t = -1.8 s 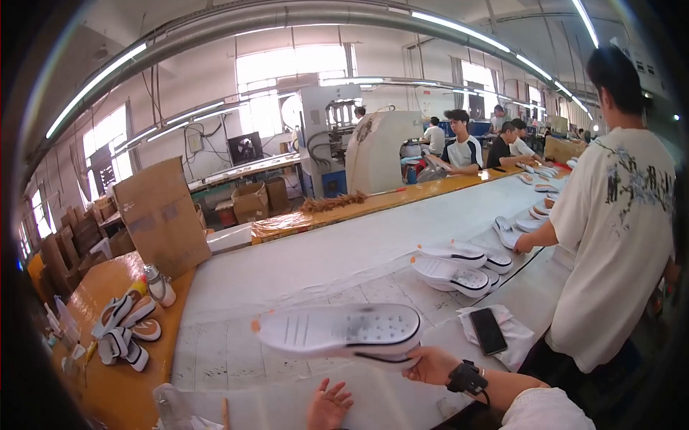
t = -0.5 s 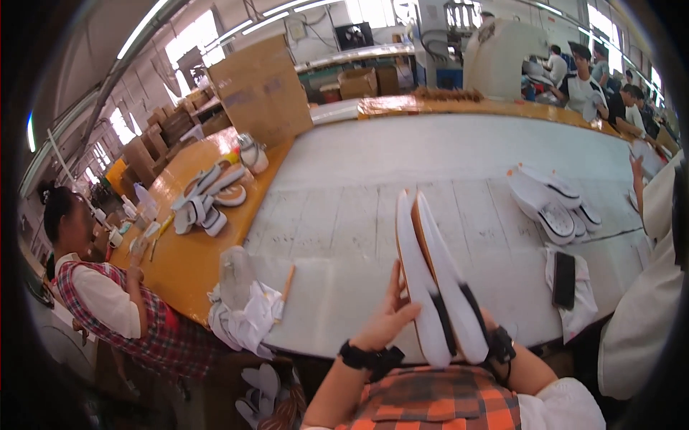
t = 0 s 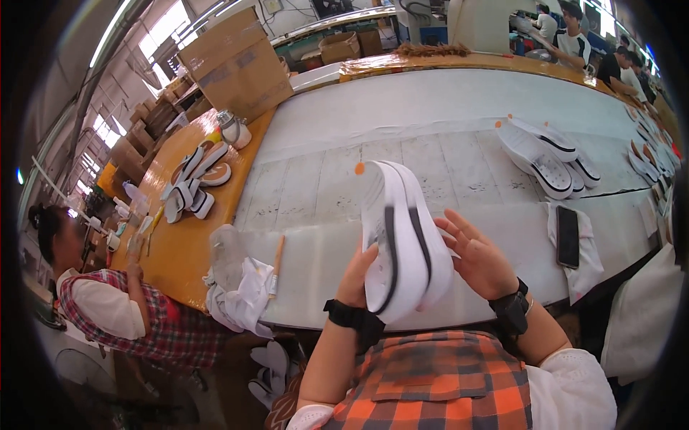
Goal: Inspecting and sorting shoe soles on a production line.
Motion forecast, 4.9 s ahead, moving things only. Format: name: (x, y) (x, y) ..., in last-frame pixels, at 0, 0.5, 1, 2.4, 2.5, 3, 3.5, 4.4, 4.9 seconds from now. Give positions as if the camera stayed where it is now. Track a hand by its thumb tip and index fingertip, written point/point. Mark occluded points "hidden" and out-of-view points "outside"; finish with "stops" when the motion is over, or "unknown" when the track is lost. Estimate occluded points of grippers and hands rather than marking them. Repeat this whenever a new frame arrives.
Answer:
white shoe sole with orange tread: (381, 239) (375, 257) (344, 277) hidden hidden hidden hidden hidden hidden
white shoe sole with orange tread: (422, 236) (406, 249) (418, 243) hidden hidden hidden hidden hidden hidden
white shoe sole with orange tread: (535, 161) (535, 161) (535, 161) (535, 161) (535, 161) (535, 161) (502, 139) (459, 178) (500, 192)
white shoe sole with orange tread: (567, 177) (567, 177) (567, 177) (567, 177) (567, 177) (567, 177) (529, 166) (454, 199) (418, 223)
left hand: (374, 247)/(384, 231) (373, 269)/(380, 253) (350, 270)/(380, 241) (245, 303)/(276, 276) (269, 274)/(311, 248) (347, 231)/(382, 222) (378, 232)/(400, 223) (451, 249)/(426, 215) (400, 243)/(423, 235)
right hand: (470, 241)/(446, 212) (446, 292)/(424, 253) (477, 277)/(433, 267) (424, 292)/(410, 285) (458, 264)/(446, 257) (558, 189)/(563, 187) (525, 193)/(521, 193) (482, 232)/(467, 229) (526, 232)/(517, 209)

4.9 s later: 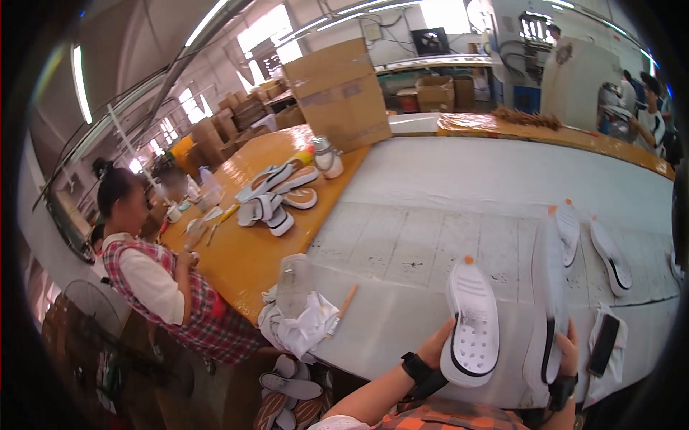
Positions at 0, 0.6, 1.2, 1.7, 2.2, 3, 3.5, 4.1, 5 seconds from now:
white shoe sole with orange tread: (547, 301) (486, 293) (468, 313) (471, 314) (477, 316) (477, 316) (477, 316) (484, 295) (397, 276)
white shoe sole with orange tread: (566, 231) (566, 231) (566, 231) (551, 226) (515, 277) (413, 295) (272, 158) hidden hidden
white shoe sole with orange tread: (610, 256) (610, 256) (594, 254) (548, 225) (540, 280) (433, 313) (274, 178) hidden hidden
left hand: (451, 321)/(472, 317) (409, 288)/(440, 289) (446, 313)/(463, 315) (452, 315)/(467, 318) (473, 323)/(459, 291) (415, 304)/(449, 301) (367, 268)/(385, 259) (466, 307)/(463, 283) (386, 299)/(412, 284)
right hand: (557, 336)/(558, 313) (491, 328)/(496, 306) (600, 276)/(602, 284) (543, 253)/(542, 252) (550, 346)/(531, 325) (501, 354)/(502, 322) (513, 347)/(514, 331) (505, 320)/(493, 307) (487, 344)/(479, 334)

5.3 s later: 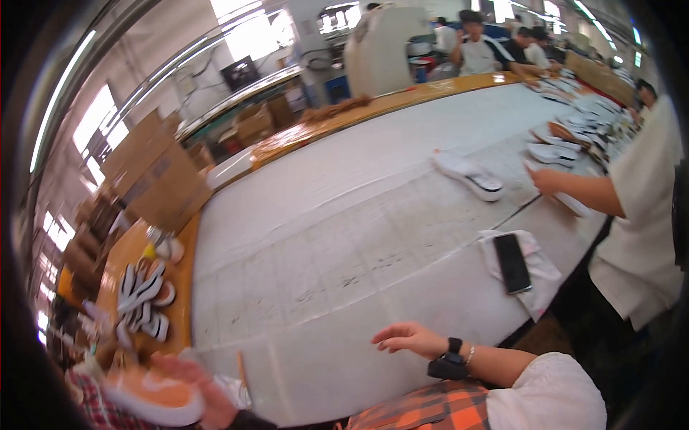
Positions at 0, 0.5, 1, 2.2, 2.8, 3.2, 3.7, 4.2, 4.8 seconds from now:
left hand: (166, 390)/(158, 363) (306, 317)/(316, 297) (322, 315)/(335, 304) stops
right hand: (389, 342)/(378, 338) (373, 310)/(366, 305) (379, 302)/(376, 298) stops

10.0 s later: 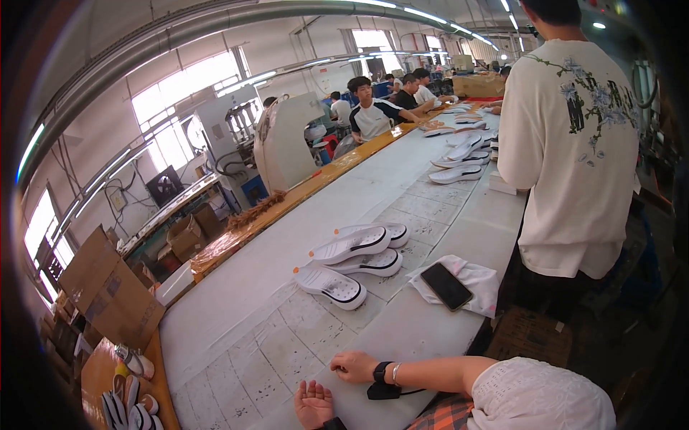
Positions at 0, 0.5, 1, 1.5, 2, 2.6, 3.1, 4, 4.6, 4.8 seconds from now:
white shoe sole with orange tread: (331, 286) (331, 286) (331, 286) (331, 286) (328, 290) (330, 349) (352, 341) (335, 369) (324, 386) (328, 388)
white shoe sole with orange tread: (367, 262) (367, 262) (367, 262) (353, 274) (324, 390) (305, 388) (320, 382) (311, 418) outside outside
white shoe sole with orange tread: (350, 245) (350, 245) (359, 252) (352, 253) (303, 382) (321, 369) (339, 361) (325, 389) (305, 409) (321, 410)
left hand: (298, 394)/(303, 384) (303, 394)/(308, 384) (311, 394)/(315, 382) (305, 390)/(311, 379) (294, 395)/(301, 382) (318, 400)/(293, 384) (321, 400)/(296, 380) (295, 424)/(301, 403) outside/(306, 420) outside/(306, 421)
right hand: (338, 370)/(336, 369) (355, 311)/(349, 308) (382, 244)/(394, 234) (384, 266)/(381, 267) (354, 296)/(363, 285) (355, 354)/(349, 361) (366, 351)/(354, 363) (365, 373)/(335, 363) (364, 389)/(334, 382) (365, 381)/(340, 379)

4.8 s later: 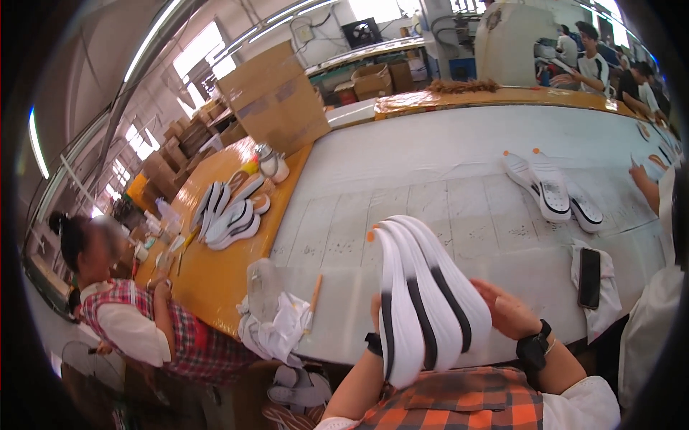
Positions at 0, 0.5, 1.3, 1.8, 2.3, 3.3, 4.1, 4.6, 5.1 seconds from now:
white shoe sole with orange tread: (452, 282) (443, 279) (458, 271) (415, 292) (290, 336) hidden hidden hidden hidden
white shoe sole with orange tread: (401, 306) (396, 310) (376, 322) (257, 414) hidden hidden hidden hidden hidden
white shoe sole with orange tread: (427, 296) (423, 298) (354, 328) (275, 404) hidden hidden hidden hidden hidden
white shoe sole with orange tread: (521, 177) (521, 177) (521, 177) (521, 177) (521, 177) (521, 177) (497, 189) (427, 249) (449, 276)
white shoe sole with orange tread: (550, 186) (550, 186) (550, 186) (550, 186) (550, 186) (469, 268) (443, 267) (445, 290) (441, 277)
white shoe sole with orange tread: (582, 204) (582, 204) (582, 204) (582, 204) (582, 204) (548, 194) (513, 181) (479, 232) (492, 268)
left hand: (387, 313)/(405, 296) (406, 303)/(405, 286) (372, 301)/(404, 285) (406, 298)/(400, 282) (429, 284)/(434, 278) (413, 279)/(442, 274) (419, 272)/(449, 266) (453, 292)/(439, 266) (455, 310)/(427, 264)
right hand: (494, 302)/(472, 282) (469, 340)/(472, 286) (499, 306)/(476, 304) (456, 330)/(455, 282) (422, 343)/(379, 314) (560, 219)/(554, 222) (534, 203)/(536, 189) (527, 281)/(506, 262) (505, 297)/(491, 294)

